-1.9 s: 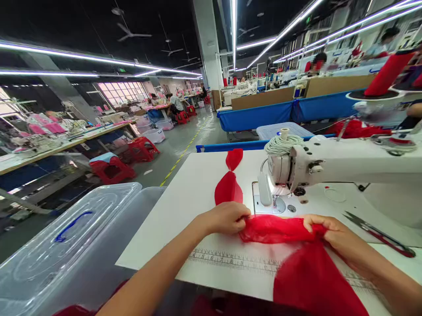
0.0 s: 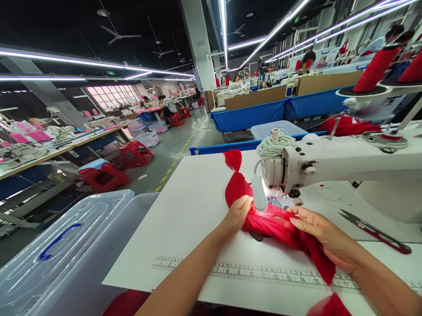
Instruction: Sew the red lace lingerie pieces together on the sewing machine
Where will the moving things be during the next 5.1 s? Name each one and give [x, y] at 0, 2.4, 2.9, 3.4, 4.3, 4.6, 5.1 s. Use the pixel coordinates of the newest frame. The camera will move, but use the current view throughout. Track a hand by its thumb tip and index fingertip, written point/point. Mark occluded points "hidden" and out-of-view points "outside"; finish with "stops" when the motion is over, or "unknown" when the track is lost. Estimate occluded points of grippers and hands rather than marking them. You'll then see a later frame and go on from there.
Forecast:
red lace lingerie piece: [287, 230] [302, 231] [302, 252] [296, 237] [289, 227] [305, 236] [318, 242]
red-handled thread snips: [375, 232] [375, 232] [329, 237] [295, 241] [307, 235] [287, 238] [296, 237]
left hand: [255, 198]/[248, 209] [267, 227]/[265, 232] [264, 223]/[273, 230] [267, 221]/[273, 233] [270, 226]/[272, 227] [270, 226]/[267, 229] [270, 225]/[271, 231]

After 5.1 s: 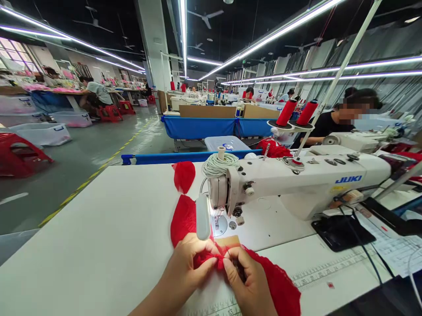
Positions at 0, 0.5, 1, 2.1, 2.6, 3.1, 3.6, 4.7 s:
red lace lingerie piece: [256, 265] [227, 259] [247, 268] [247, 268] [244, 269] [244, 269] [245, 268] [231, 268]
red-handled thread snips: [237, 265] [230, 259] [232, 266] [221, 266] [218, 266] [218, 264] [221, 262] [252, 272]
left hand: [213, 257]/[214, 264] [217, 258]/[213, 265] [214, 259]/[209, 263] [217, 254]/[205, 267] [218, 254]/[214, 261] [216, 256]/[213, 268] [219, 255]/[217, 263] [217, 260]/[213, 265]
right hand: [224, 258]/[224, 271] [223, 257]/[222, 256] [224, 271]/[218, 267] [217, 272]/[213, 254] [216, 273]/[208, 270] [215, 271]/[214, 253] [220, 270]/[215, 251] [236, 270]/[239, 266]

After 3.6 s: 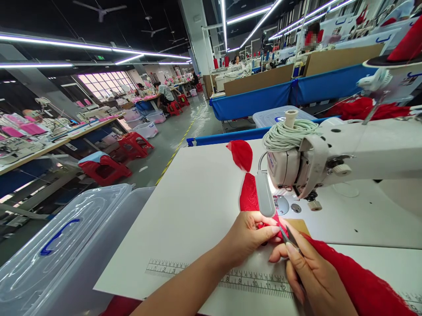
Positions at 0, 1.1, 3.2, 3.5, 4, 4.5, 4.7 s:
red lace lingerie piece: [323, 255] [302, 247] [311, 268] [302, 249] [309, 248] [291, 242] [300, 244]
red-handled thread snips: [289, 239] [336, 261] [395, 231] stops
awl with blue cord: hidden hidden [325, 280] [313, 241] [313, 258] [312, 246] [307, 255]
left hand: [286, 231]/[282, 238] [283, 235]/[279, 239] [288, 239]/[282, 247] [292, 242]/[288, 244] [296, 242]/[284, 243] [285, 227]/[273, 240] [284, 224]/[273, 242]
right hand: [287, 245]/[276, 225] [310, 252]/[311, 249] [319, 284]/[327, 303] [312, 244]/[302, 235] [309, 272]/[291, 243] [307, 259]/[291, 231] [303, 267]/[286, 237]

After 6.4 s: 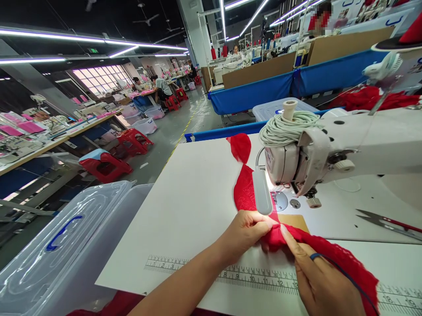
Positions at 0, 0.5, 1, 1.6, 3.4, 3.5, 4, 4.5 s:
red lace lingerie piece: [298, 237] [300, 236] [302, 237] [299, 237] [287, 243] [283, 243] [288, 245] [296, 254]
awl with blue cord: [303, 248] [306, 248] [308, 249] [304, 249] [313, 267] [301, 259] [309, 258] hidden
left hand: [275, 229]/[277, 246] [281, 236]/[278, 244] [278, 237]/[280, 242] [280, 238]/[282, 242] [278, 244]/[286, 249] [281, 249]/[285, 253] [285, 247]/[289, 240] [292, 238]/[289, 235]
right hand: [300, 261]/[289, 230] [300, 257]/[285, 228] [302, 259]/[287, 230] [301, 263]/[294, 236] [287, 258]/[293, 255] [273, 255]/[285, 251] [298, 251]/[302, 279] unknown

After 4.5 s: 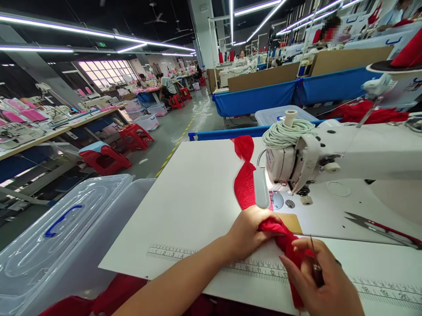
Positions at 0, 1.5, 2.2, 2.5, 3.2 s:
red lace lingerie piece: [288, 246] [292, 264] [291, 268] [288, 267] [287, 264]
awl with blue cord: hidden [323, 247] [314, 245] [308, 240] [306, 241]
left hand: [285, 232]/[282, 229] [282, 231]/[269, 234] [281, 225]/[260, 232] [287, 242]/[266, 241] [279, 229]/[272, 236]

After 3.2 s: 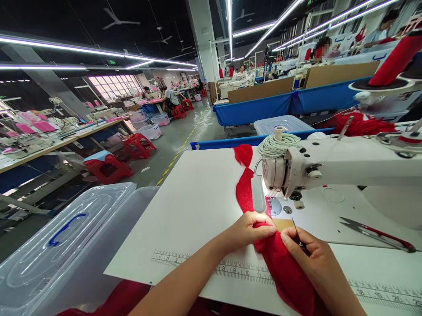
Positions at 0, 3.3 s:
red lace lingerie piece: [284, 265] [263, 292]
left hand: [276, 231]/[270, 238] [260, 256]/[255, 262]

